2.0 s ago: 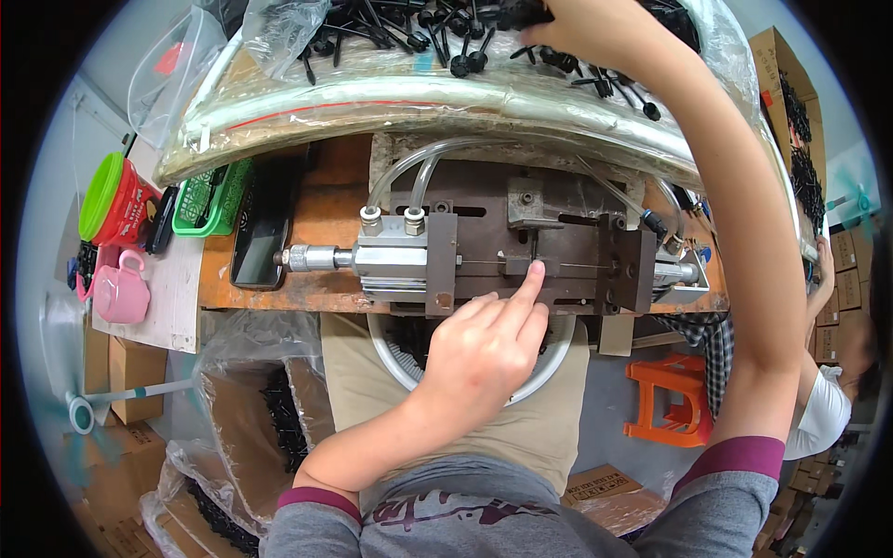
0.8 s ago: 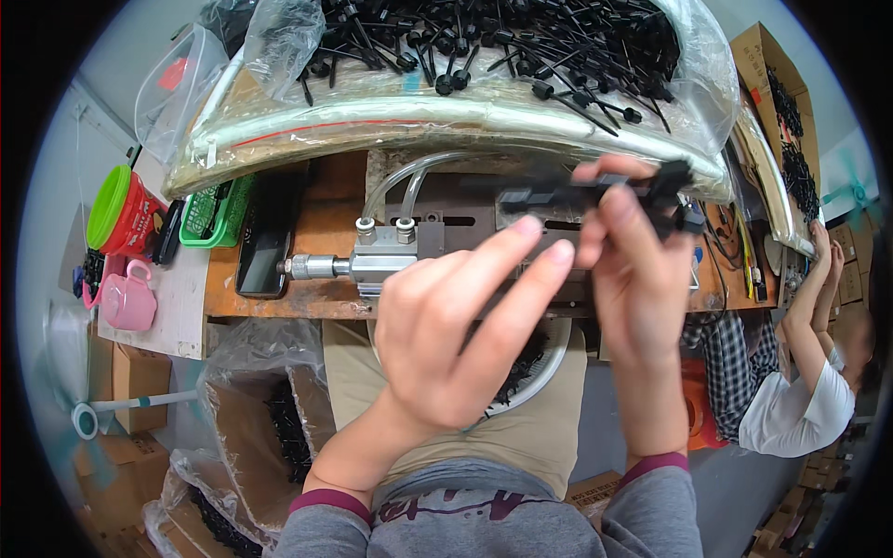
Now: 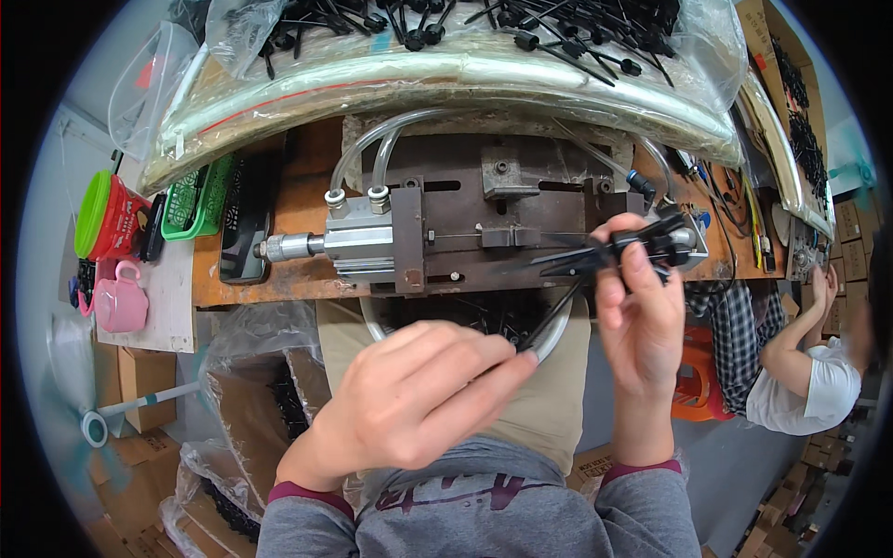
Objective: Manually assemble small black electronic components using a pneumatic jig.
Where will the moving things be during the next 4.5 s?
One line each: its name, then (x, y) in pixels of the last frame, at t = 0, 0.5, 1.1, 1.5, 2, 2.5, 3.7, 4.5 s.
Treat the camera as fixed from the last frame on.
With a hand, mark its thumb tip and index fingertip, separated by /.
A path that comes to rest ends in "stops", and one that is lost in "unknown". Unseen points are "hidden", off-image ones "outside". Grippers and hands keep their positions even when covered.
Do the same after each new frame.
bunch of black plastic pins: (631, 250) (663, 279) (582, 357) (632, 335) (657, 291) (616, 307) (577, 337) (626, 321)
black plastic pin with cap: (550, 318) (513, 232) (513, 242) hidden hidden hidden hidden hidden
black plastic pin with cap: hidden hidden hidden (512, 255) (514, 224) (514, 264) hidden hidden
black plastic pin with cap: hidden hidden hidden hidden hidden (572, 251) (512, 261) hidden
black plastic pin with cap: hidden hidden hidden hidden hidden hidden (560, 359) (516, 225)
left hand: (496, 375)/(525, 354) (514, 317)/(515, 291) (543, 341)/(550, 297) (505, 339)/(524, 297) (503, 311)/(512, 284) (543, 337)/(568, 305) (548, 389)/(561, 340) (508, 311)/(515, 284)
right hand: (628, 246)/(607, 212) (644, 279)/(663, 238) (567, 341)/(577, 309) (601, 313)/(615, 289) (648, 289)/(652, 256) (597, 293)/(593, 247) (552, 345)/(561, 304) (604, 301)/(626, 288)

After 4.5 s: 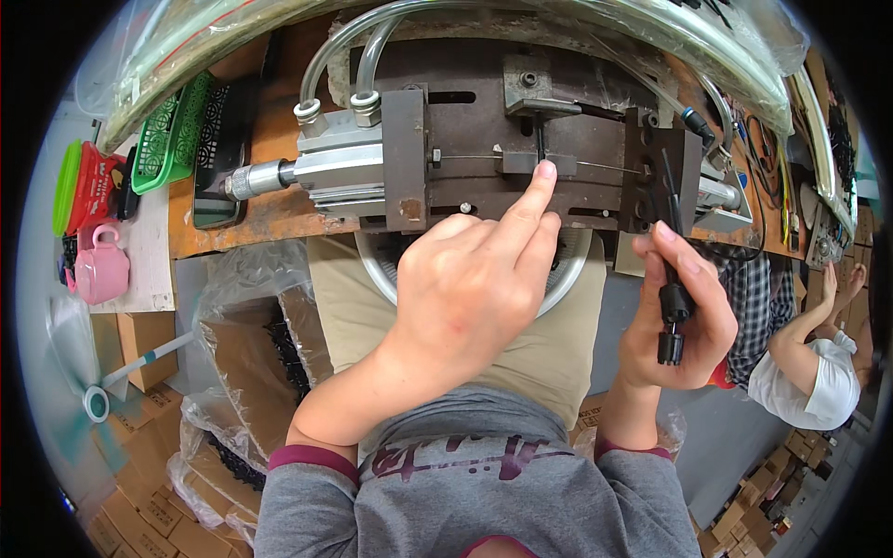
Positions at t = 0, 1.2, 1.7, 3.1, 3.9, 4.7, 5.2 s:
black plastic pin with cap: hidden (542, 148) (532, 215) hidden hidden hidden hidden
black plastic pin with cap: hidden (670, 273) (574, 223) (539, 154) hidden hidden hidden
black plastic pin with cap: hidden hidden hidden hidden (559, 171) (549, 150) (546, 239)
left hand: (527, 253)/(538, 222) (525, 260)/(534, 224) (549, 317)/(557, 269) outside (532, 285)/(553, 253) (532, 251)/(540, 228) (552, 288)/(497, 107)
right hand: (645, 255)/(680, 246) (633, 253)/(673, 253) (599, 252)/(648, 223) (541, 257)/(540, 227) outside unknown

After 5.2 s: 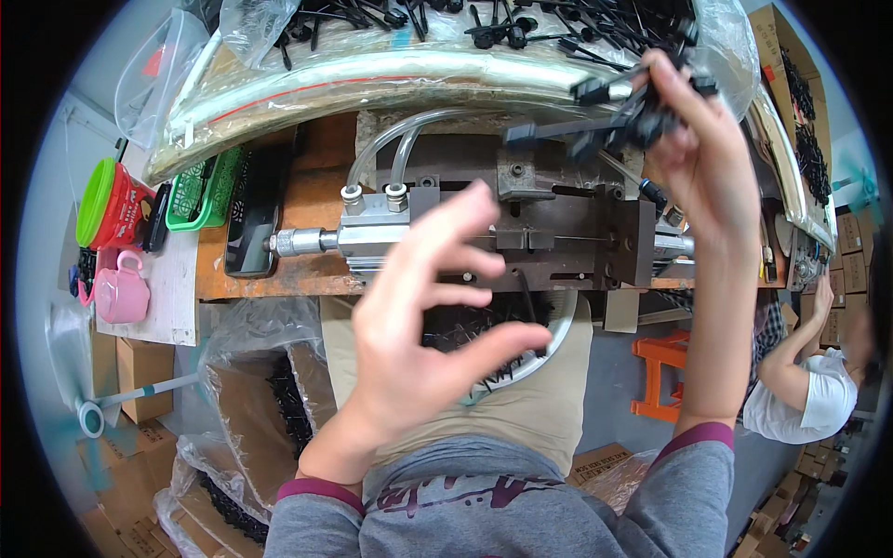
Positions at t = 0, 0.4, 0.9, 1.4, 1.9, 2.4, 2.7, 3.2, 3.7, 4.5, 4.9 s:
bunch of black plastic pins: (635, 114) (642, 209) (642, 254) (636, 277) (621, 313) (632, 305) (634, 304) (656, 288) (662, 289) (626, 297) (664, 276)
black plastic pin with cap: (555, 130) (525, 303) (527, 234) (525, 229) hidden hidden hidden hidden hidden hidden hidden
black plastic pin with cap: hidden hidden hidden hidden (566, 308) (526, 234) (527, 229) hidden hidden hidden hidden
black plastic pin with cap: hidden hidden hidden hidden hidden hidden hidden (565, 336) (529, 229) hidden hidden
black plastic pin with cap: hidden hidden hidden hidden hidden hidden hidden hidden hidden (583, 342) (528, 246)
left hand: (534, 334)/(493, 205) (511, 370)/(514, 319) (527, 324)/(530, 300) (522, 314)/(522, 290) (531, 387)/(555, 342) (521, 320)/(527, 290) (519, 320)/(524, 287) (531, 406)/(553, 370) (516, 315)/(524, 288) (550, 403)/(568, 364) (523, 333)/(524, 306)
right hand: (660, 73)/(640, 70) (663, 177)/(648, 169) (659, 217)/(649, 209) (654, 250)/(641, 232) (612, 294)/(602, 282) (640, 284)/(632, 269) (645, 281)/(637, 268) (662, 261)/(650, 244) (670, 269)/(669, 263) (623, 279)/(613, 273) (690, 269)/(676, 259)

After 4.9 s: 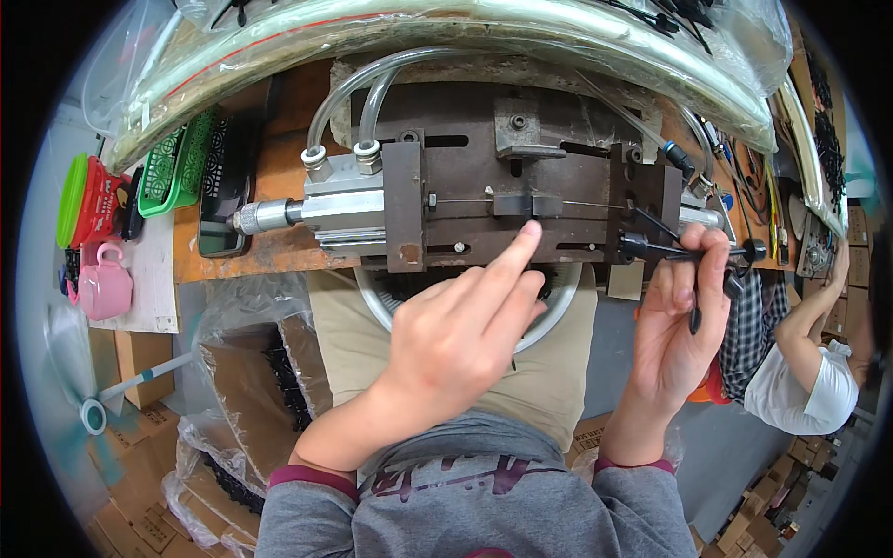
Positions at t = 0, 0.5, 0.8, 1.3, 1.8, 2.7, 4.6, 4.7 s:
bunch of black plastic pins: (689, 257) (658, 290) (633, 276) (691, 277) (642, 299) (695, 277) hidden hidden
black plastic pin with cap: (532, 212) (526, 195) (520, 250) hidden hidden hidden hidden hidden
black plastic pin with cap: hidden hidden (600, 377) (532, 198) (529, 209) hidden hidden hidden
black plastic pin with cap: hidden hidden hidden hidden (575, 314) (531, 198) hidden hidden
black plastic pin with cap: hidden hidden hidden hidden hidden hidden (552, 251) (528, 244)
left hand: (524, 311)/(526, 282) (528, 298)/(529, 263) (579, 441)/(601, 357) (519, 291)/(526, 266) (555, 343)/(574, 280) (515, 292)/(524, 263) (473, 354)/(442, 310) (490, 358)/(458, 300)
right hand: (718, 252)/(704, 238) (650, 271)/(648, 252) (582, 315)/(598, 286) (692, 275)/(700, 250) (642, 277)/(615, 253) (735, 267)/(713, 227) (538, 321)/(545, 290) (529, 318)/(527, 285)

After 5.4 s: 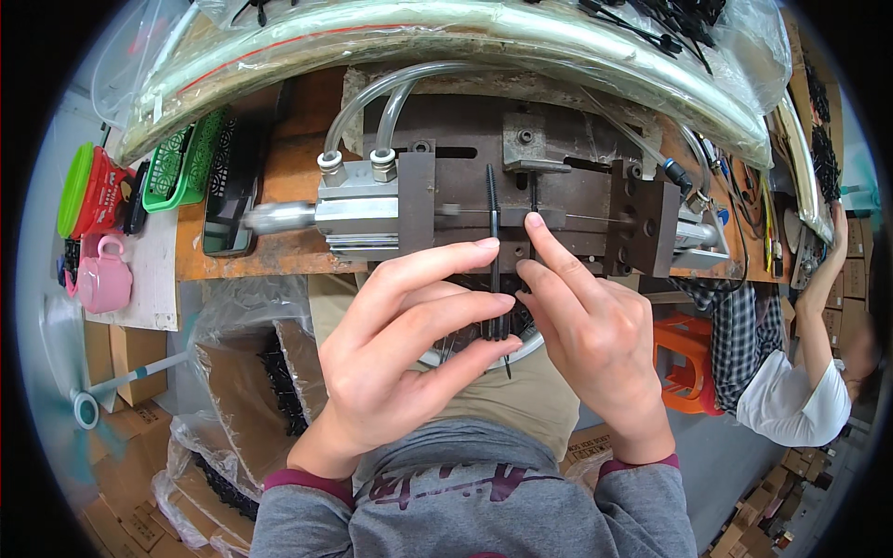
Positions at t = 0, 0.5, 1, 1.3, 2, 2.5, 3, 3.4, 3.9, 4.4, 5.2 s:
bunch of black plastic pins: hidden hidden outside outside (728, 251) (662, 268) (667, 282) (686, 252) (662, 317) (656, 279) (643, 298)
black plastic pin with cap: (494, 251) (530, 242) (536, 200) (538, 206) hidden hidden hidden hidden hidden hidden hidden
black plastic pin with cap: hidden hidden hidden hidden hidden (626, 279) (624, 296) (546, 236) (534, 205) hidden hidden
black plastic pin with cap: hidden hidden hidden hidden hidden hidden hidden hidden hidden (553, 245) (534, 203)
left hand: (500, 348)/(494, 299) (512, 320)/(517, 293) (524, 300)/(526, 276) (535, 311)/(543, 268) (528, 314)/(535, 278) (530, 298)/(533, 267) (543, 329)/(559, 291) (527, 338)/(543, 307) (523, 303)/(532, 268) (524, 342)/(542, 309) (520, 304)/(533, 271)
right hand: (537, 303)/(537, 273) outside outside (627, 2)/outside (681, 225)/(700, 188) (630, 263)/(635, 232) (625, 278)/(634, 249) (656, 248)/(656, 206) (622, 287)/(647, 270) (623, 276)/(632, 245) (619, 301)/(621, 291)

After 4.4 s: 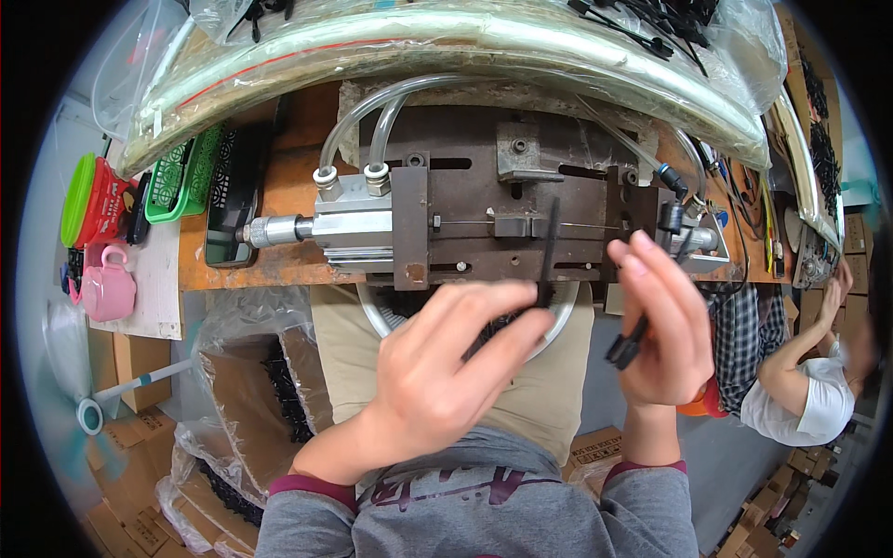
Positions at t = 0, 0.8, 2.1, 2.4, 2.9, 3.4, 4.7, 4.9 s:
bunch of black plastic pins: (652, 286) (640, 305) hidden hidden hidden hidden hidden hidden
black plastic pin with cap: (548, 254) (530, 212) hidden hidden hidden hidden hidden hidden
black plastic pin with cap: hidden hidden (533, 211) (531, 212) (525, 281) hidden hidden hidden
black plastic pin with cap: hidden hidden (671, 284) (648, 287) (586, 251) (531, 220) hidden hidden
left hand: (521, 350)/(538, 318) (518, 312)/(530, 280) (523, 307)/(526, 280) (523, 307)/(528, 278) (505, 366)/(511, 341) (508, 403)/(511, 381) (513, 416)/(523, 381) (515, 418)/(525, 383)
right hand: (619, 284)/(626, 253) (615, 309)/(617, 298) (733, 328)/(661, 221) (601, 336)/(656, 276) (551, 315)/(575, 288) (524, 304)/(529, 285) (575, 2)/outside (586, 3)/outside

